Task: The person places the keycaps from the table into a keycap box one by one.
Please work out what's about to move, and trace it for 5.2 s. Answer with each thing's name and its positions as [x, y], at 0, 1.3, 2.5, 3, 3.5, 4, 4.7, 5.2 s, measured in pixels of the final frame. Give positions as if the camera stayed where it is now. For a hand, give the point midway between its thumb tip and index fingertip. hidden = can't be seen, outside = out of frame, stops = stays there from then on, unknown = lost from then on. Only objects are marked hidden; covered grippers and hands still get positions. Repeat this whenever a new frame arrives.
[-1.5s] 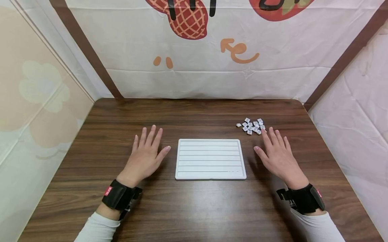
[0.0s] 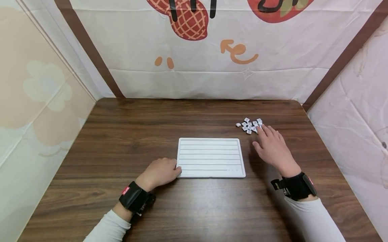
white keycap: [249, 132] [248, 131] [218, 132] [192, 138] [182, 140] stops
right hand: [247, 135] [241, 131] [209, 133] [184, 139] [174, 139] stops

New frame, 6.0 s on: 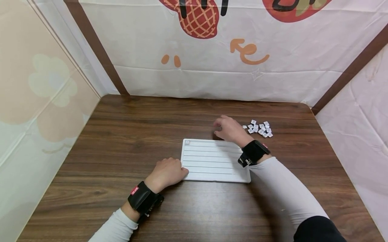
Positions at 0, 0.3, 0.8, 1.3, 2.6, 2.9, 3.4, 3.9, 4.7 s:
white keycap: [244, 127] [244, 127] [244, 127] [244, 127] [240, 125] [235, 125] [217, 129] [198, 136] [192, 142]
right hand: [206, 130] [220, 128] [233, 126] [234, 127] [229, 126] [224, 127] [208, 129] [189, 137] [184, 142]

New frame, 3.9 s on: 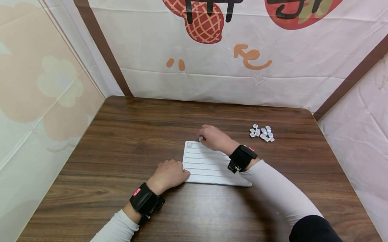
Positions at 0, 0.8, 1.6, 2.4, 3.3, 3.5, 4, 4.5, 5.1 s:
white keycap: [201, 138] [195, 143] stops
right hand: [192, 139] [187, 144] [186, 145] [187, 144] [210, 136] [217, 135] [236, 135] [242, 135] [243, 133]

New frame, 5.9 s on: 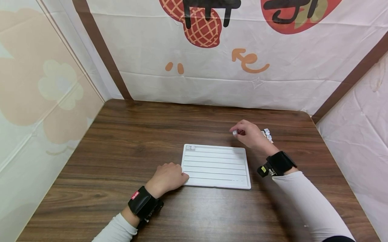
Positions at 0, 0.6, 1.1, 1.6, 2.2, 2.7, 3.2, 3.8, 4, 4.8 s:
white keycap: [235, 133] [222, 140] [204, 145] [198, 147] stops
right hand: [225, 133] [213, 140] [196, 146] [191, 147] [190, 148] [189, 149] [190, 147] [204, 143] [208, 141] [234, 135]

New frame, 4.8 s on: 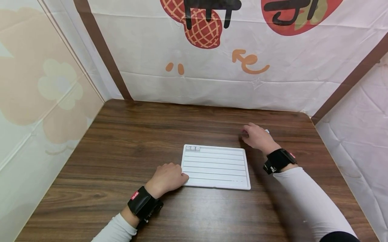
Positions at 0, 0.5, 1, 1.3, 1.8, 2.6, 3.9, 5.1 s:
white keycap: [251, 133] [251, 133] [250, 134] [250, 132] [244, 131] [230, 136] [204, 147] [202, 149]
right hand: [234, 135] [242, 135] [241, 133] [242, 132] [235, 132] [221, 138] [198, 149] [193, 149]

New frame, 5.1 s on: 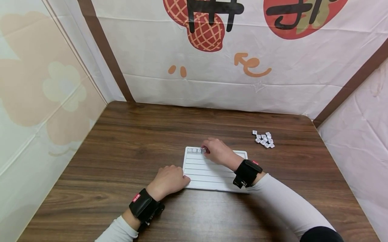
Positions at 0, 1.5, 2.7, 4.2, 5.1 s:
white keycap: [255, 132] hidden [254, 132] [230, 139] [213, 149]
right hand: [195, 151] [229, 139] [244, 132] [221, 139] [205, 150]

